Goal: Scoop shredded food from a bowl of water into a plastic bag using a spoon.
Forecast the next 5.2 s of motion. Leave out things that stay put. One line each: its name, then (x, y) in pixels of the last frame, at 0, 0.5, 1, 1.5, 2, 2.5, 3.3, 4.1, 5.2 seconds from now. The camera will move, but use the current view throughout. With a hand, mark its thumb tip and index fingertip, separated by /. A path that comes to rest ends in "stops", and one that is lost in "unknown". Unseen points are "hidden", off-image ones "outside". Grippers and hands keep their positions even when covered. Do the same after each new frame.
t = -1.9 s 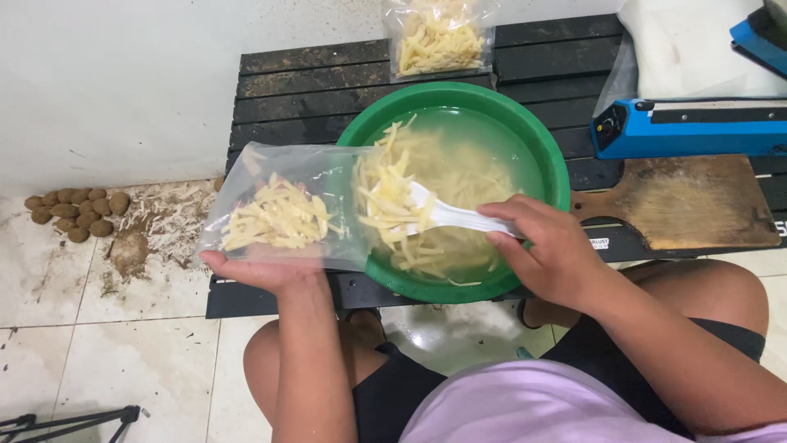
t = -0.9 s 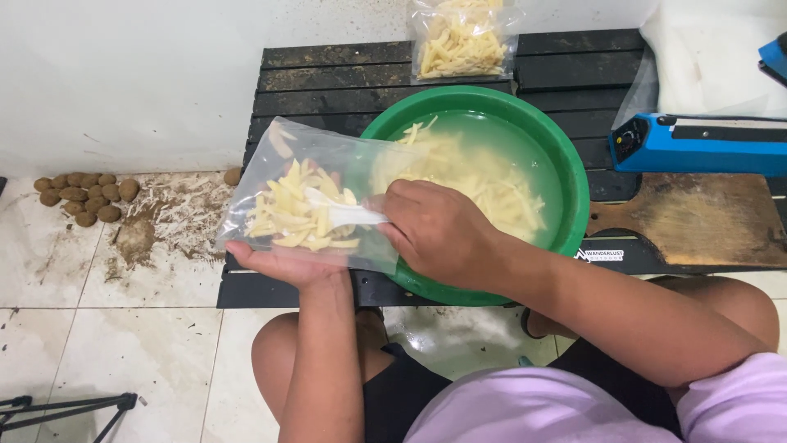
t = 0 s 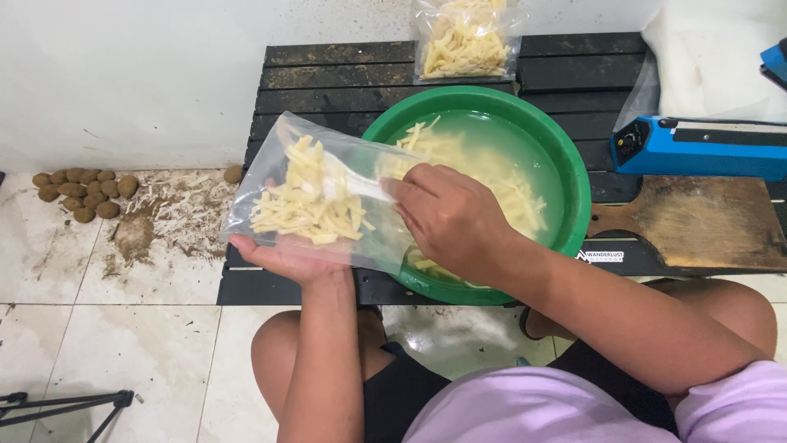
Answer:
white plastic spoon: (357, 183) (352, 170) (349, 168) (335, 180) (330, 209) (336, 184) (362, 171) (329, 166) (471, 179)
clear plastic bag of potato strips: (320, 194) (318, 196) (319, 196) (314, 192) (317, 191) (319, 193) (307, 195) (315, 194) (297, 196)
left hand: (226, 235)/(261, 174) (230, 233)/(265, 171) (227, 237)/(261, 179) (221, 238)/(252, 179) (230, 236)/(262, 175) (228, 235)/(263, 167) (221, 241)/(256, 177) (227, 238)/(260, 180) (214, 246)/(249, 173)
right hand: (395, 200)/(396, 196) (414, 189)/(399, 183) (418, 198)/(393, 191) (411, 215)/(385, 212) (390, 240)/(383, 241) (401, 223)/(388, 223) (428, 225)/(409, 215) (395, 211)/(377, 208) (550, 214)/(536, 197)

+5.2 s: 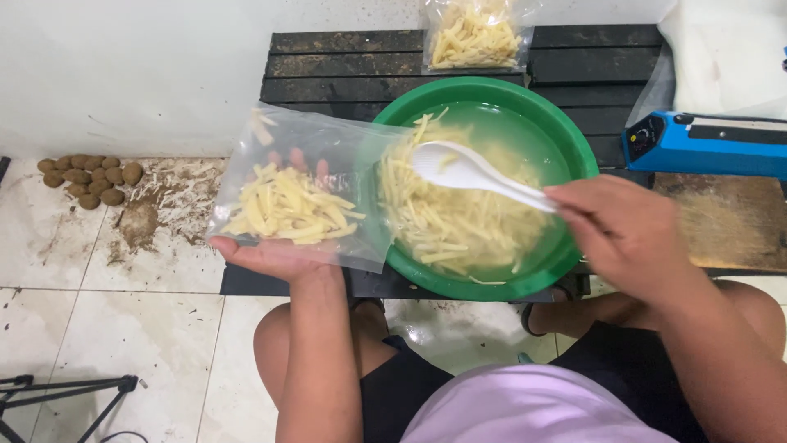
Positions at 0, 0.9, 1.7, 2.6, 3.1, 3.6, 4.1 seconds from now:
white plastic spoon: (482, 176) (560, 184) (492, 209) (515, 199) (555, 198) (546, 213) (561, 206)
left hand: (219, 239)/(255, 165) (225, 235)/(261, 166) (228, 226)/(264, 165) (223, 228)/(258, 168) (235, 227)/(271, 164) stops
right hand: (562, 214)/(549, 196) (618, 208)/(597, 185) (513, 217)/(516, 202) (550, 211)/(557, 196) (593, 216)/(601, 199) (583, 228)/(592, 211) (597, 223)/(606, 207)

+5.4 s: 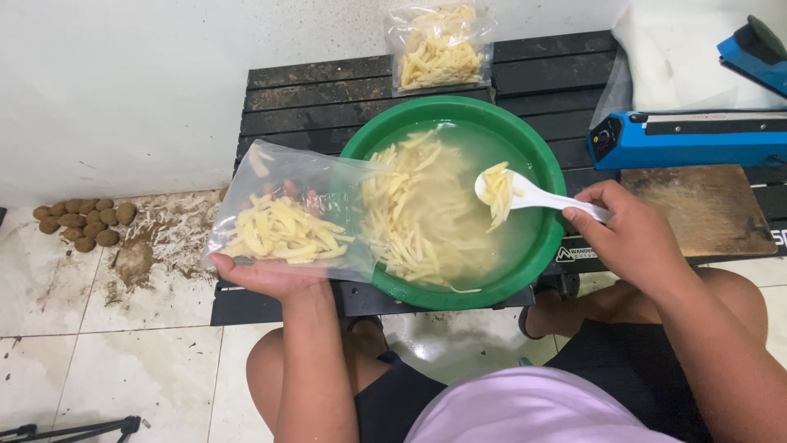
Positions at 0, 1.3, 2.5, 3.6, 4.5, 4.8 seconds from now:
white plastic spoon: (536, 197) (544, 180) (535, 184) (536, 183) (541, 178) (543, 176)
clear plastic bag of potato strips: (295, 214) (296, 214) (301, 222) (316, 213) stops
left hand: (218, 254)/(251, 197) (221, 250)/(252, 198) (226, 260)/(258, 205) (246, 251)/(283, 193) stops
right hand: (571, 212)/(579, 205) (586, 212)/(581, 193) (574, 215)/(569, 193) (573, 215)/(572, 192) (581, 211)/(578, 188) (580, 212)/(580, 189)

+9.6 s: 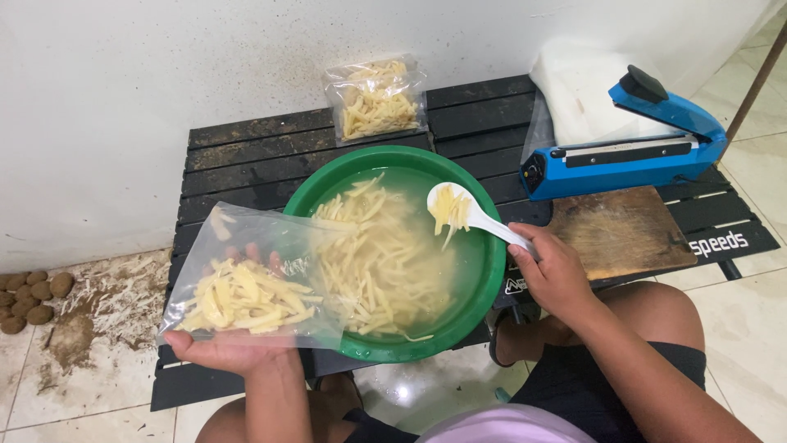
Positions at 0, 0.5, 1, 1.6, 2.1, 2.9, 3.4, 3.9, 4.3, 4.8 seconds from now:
white plastic spoon: (478, 218) (445, 250) (333, 265) (264, 270) (271, 296) (264, 280) (245, 304) (254, 289) (332, 296) (301, 315)
left hand: (175, 333)/(216, 260) (165, 340)/(202, 272) (165, 344)/(204, 272) (166, 345)/(207, 271) (167, 345)/(212, 267) (163, 340)/(209, 258) (163, 341)/(208, 259) (159, 342)/(214, 254) (149, 344)/(197, 258) (152, 339)/(196, 256)
right hand: (515, 248)/(513, 226) (497, 274)/(483, 250) (386, 283)/(370, 259) (336, 298)/(330, 285) (349, 321)/(326, 309) (342, 303)/(334, 312) (339, 323)/(294, 315) (349, 319)/(305, 303) (401, 305)/(382, 299) (356, 315)/(353, 319)

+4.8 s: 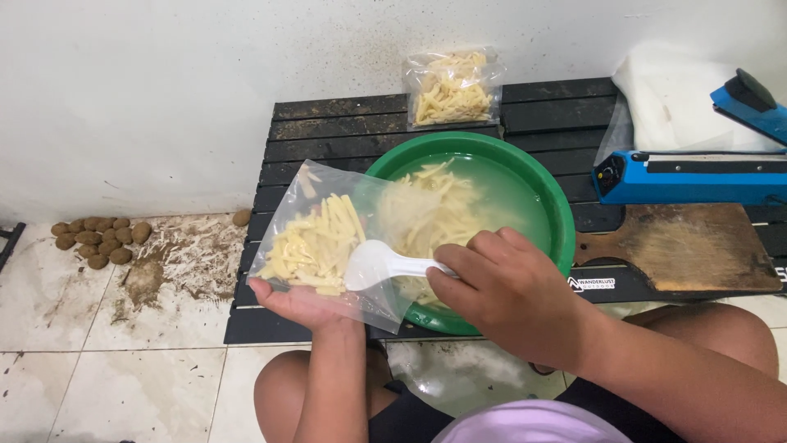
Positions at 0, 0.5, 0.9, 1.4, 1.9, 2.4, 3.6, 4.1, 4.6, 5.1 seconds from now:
white plastic spoon: (397, 266) (393, 269) (387, 261) (374, 271) (399, 244) (385, 227) (383, 254) (374, 242) (431, 263) (409, 256)
clear plastic bag of potato strips: (338, 244) (350, 245) (338, 243) (356, 243) (370, 241) (365, 241) (360, 243) (366, 243) (349, 241) (352, 241)
left hand: (260, 271)/(294, 209) (264, 275)/(293, 214) (253, 282)/(279, 209) (270, 276)/(303, 209) (293, 273)/(313, 206) (304, 275)/(302, 220) (288, 271)/(301, 208) (307, 278)/(311, 219) (283, 278)/(310, 210) (289, 273)/(317, 209)
right hand: (448, 273)/(443, 277) (447, 281)/(436, 279) (442, 270)/(432, 269) (431, 282)/(418, 279) (443, 255)/(447, 260) (432, 250)/(423, 242) (460, 286)/(440, 274) (445, 277)/(426, 264) (507, 285)/(484, 274) (486, 274)/(470, 271)

